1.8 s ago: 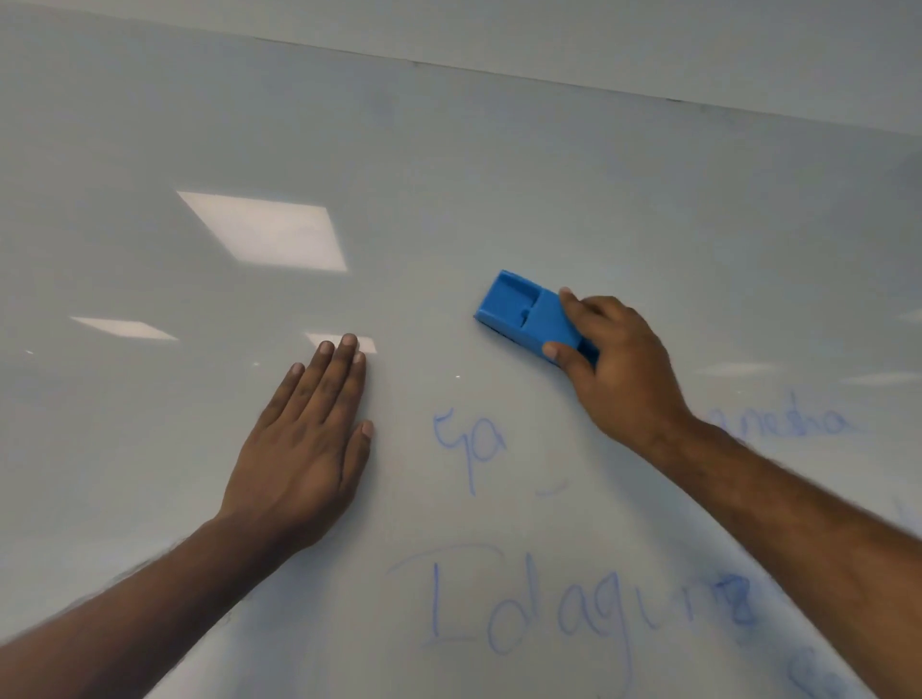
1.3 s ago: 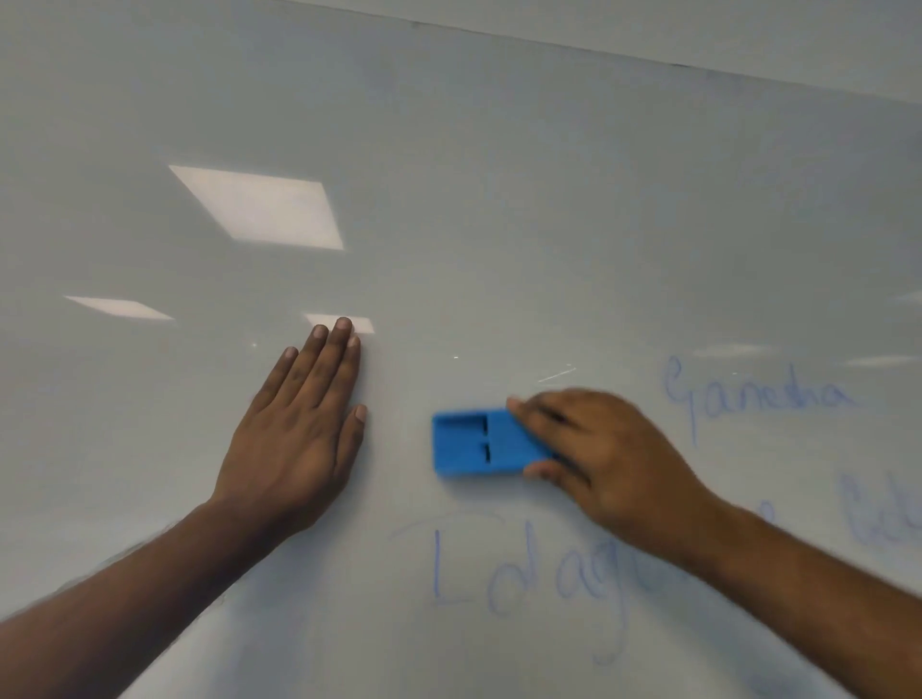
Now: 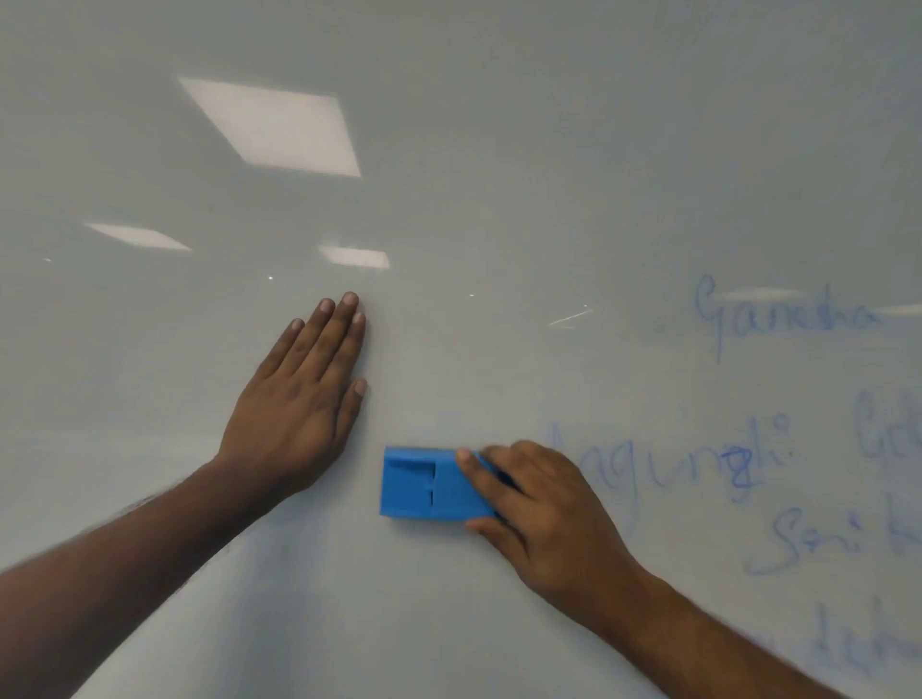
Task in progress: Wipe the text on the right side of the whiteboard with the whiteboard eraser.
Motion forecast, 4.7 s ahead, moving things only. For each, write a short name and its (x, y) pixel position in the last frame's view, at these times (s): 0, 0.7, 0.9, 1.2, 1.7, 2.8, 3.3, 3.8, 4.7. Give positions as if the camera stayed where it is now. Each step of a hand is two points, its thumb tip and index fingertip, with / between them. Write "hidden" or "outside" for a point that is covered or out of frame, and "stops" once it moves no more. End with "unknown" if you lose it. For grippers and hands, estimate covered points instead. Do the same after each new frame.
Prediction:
blue whiteboard eraser: (449, 484) (563, 453) (599, 555) (653, 376) (609, 641) (642, 664) (774, 627) (781, 624) (881, 657)
left hand: (356, 375)/(353, 310) (449, 403)/(427, 336) (454, 412)/(435, 345) (455, 415)/(436, 346) (471, 500)/(448, 430) (568, 556)/(551, 483) (592, 577)/(559, 514) (589, 584)/(570, 523) (647, 543)/(622, 481)
right hand: (473, 510)/(469, 448) (590, 478)/(584, 418) (633, 565)/(613, 513) (677, 403)/(681, 344) (643, 667)/(620, 605) outside/(662, 636) (765, 657)/(808, 612) (776, 656)/(808, 603) (879, 690)/(907, 632)

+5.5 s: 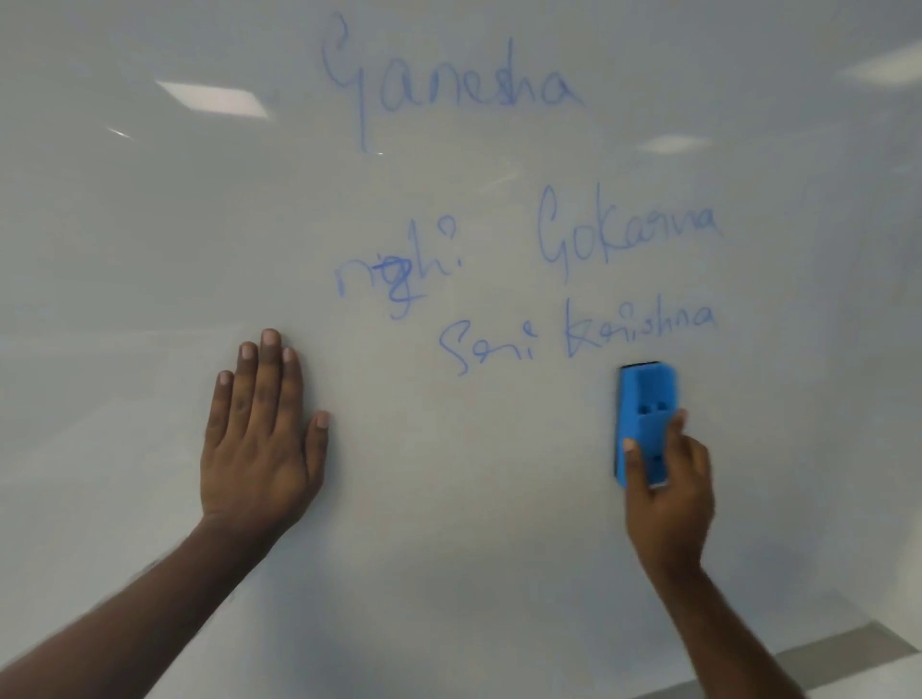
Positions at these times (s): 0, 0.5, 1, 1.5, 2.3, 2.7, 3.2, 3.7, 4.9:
blue whiteboard eraser: (648, 424) (576, 419) (673, 404) (656, 330) (487, 393) (581, 287) (498, 330) (408, 391) (383, 254)
left hand: (313, 407)/(273, 345) (315, 407)/(273, 348) (315, 406)/(276, 342) (317, 362)/(269, 292) (317, 359)/(271, 292) (316, 360)/(274, 294) (312, 361)/(276, 290) (251, 290)/(207, 212) (245, 292)/(209, 215)
right hand: (628, 442)/(676, 413) (553, 439)/(602, 413) (659, 411)/(710, 397) (635, 342)/(693, 316) (482, 422)/(510, 366) (561, 301)/(618, 265) (503, 353)/(520, 292) (427, 413)/(417, 355) (391, 285)/(406, 210)

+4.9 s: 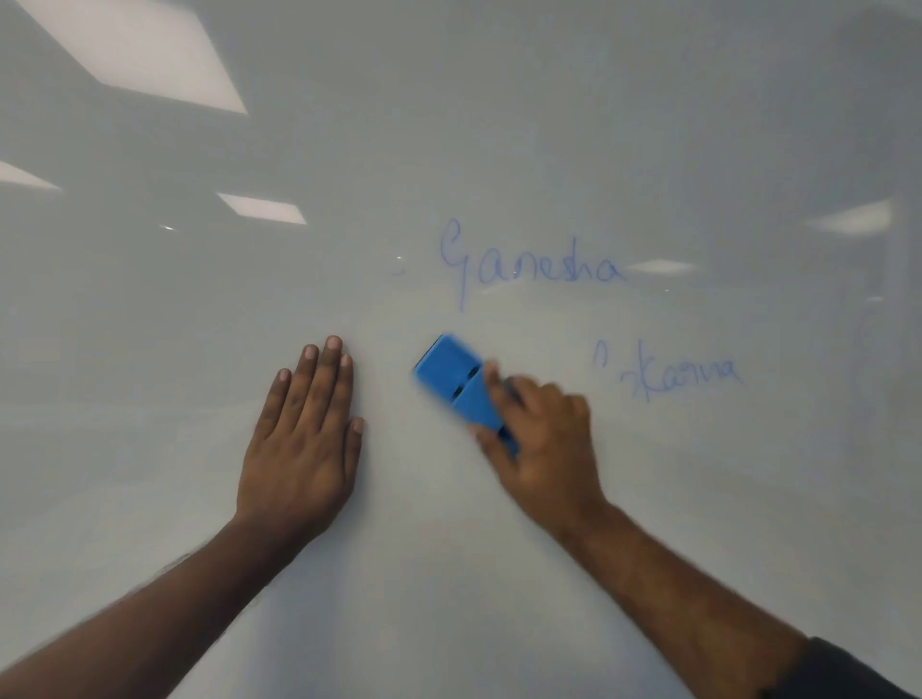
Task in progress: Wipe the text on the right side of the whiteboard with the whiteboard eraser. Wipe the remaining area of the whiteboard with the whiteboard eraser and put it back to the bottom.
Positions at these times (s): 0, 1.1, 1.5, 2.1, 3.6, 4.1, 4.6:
blue whiteboard eraser: (474, 393) (635, 295) (467, 348) (400, 306) (583, 444) (660, 334) (746, 387)
left hand: (350, 416)/(334, 353) (362, 324)/(334, 252) (363, 327)/(331, 253) (331, 331)/(292, 253) (456, 355)/(437, 287) stops
right hand: (480, 420)/(494, 360) (618, 296)/(674, 269) (469, 381)/(485, 313) (415, 342)/(422, 277) (610, 473)/(599, 422) (667, 365)/(684, 313) (736, 395)/(774, 372)

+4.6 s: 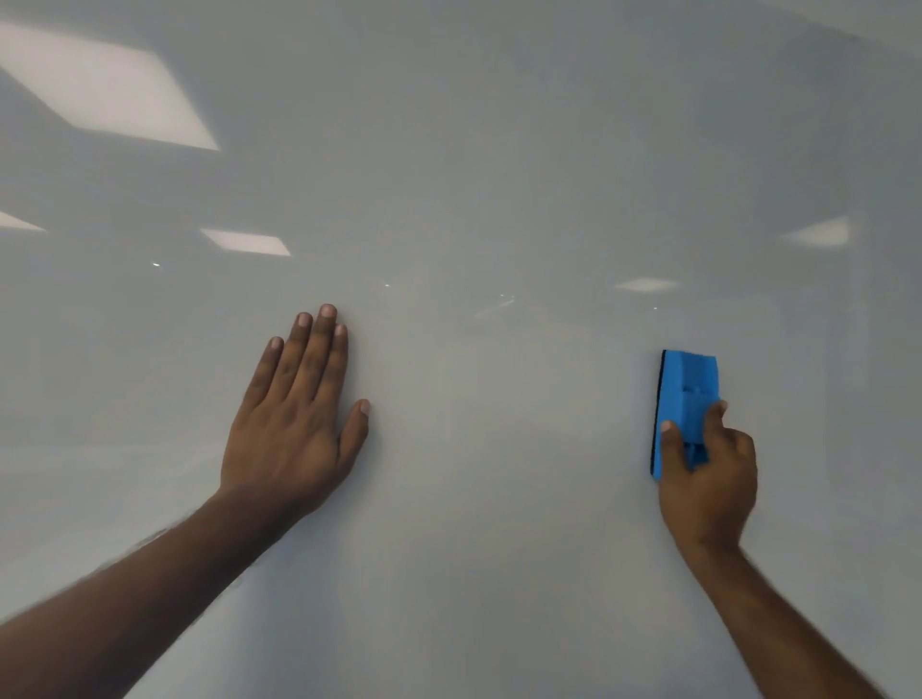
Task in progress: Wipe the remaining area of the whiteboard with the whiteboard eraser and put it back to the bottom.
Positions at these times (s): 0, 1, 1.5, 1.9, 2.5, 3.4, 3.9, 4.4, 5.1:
blue whiteboard eraser: (686, 415) (601, 398) (684, 419) (430, 383) (84, 548) outside outside outside outside
left hand: (358, 396)/(330, 323) (353, 408)/(328, 335) (344, 416)/(326, 343) (288, 421)/(260, 332) (32, 578)/(56, 488) outside outside outside outside
right hand: (672, 425)/(716, 397) (582, 417)/(635, 392) (668, 422)/(730, 421) (401, 408)/(458, 364) (102, 595)/(117, 500) outside outside outside outside

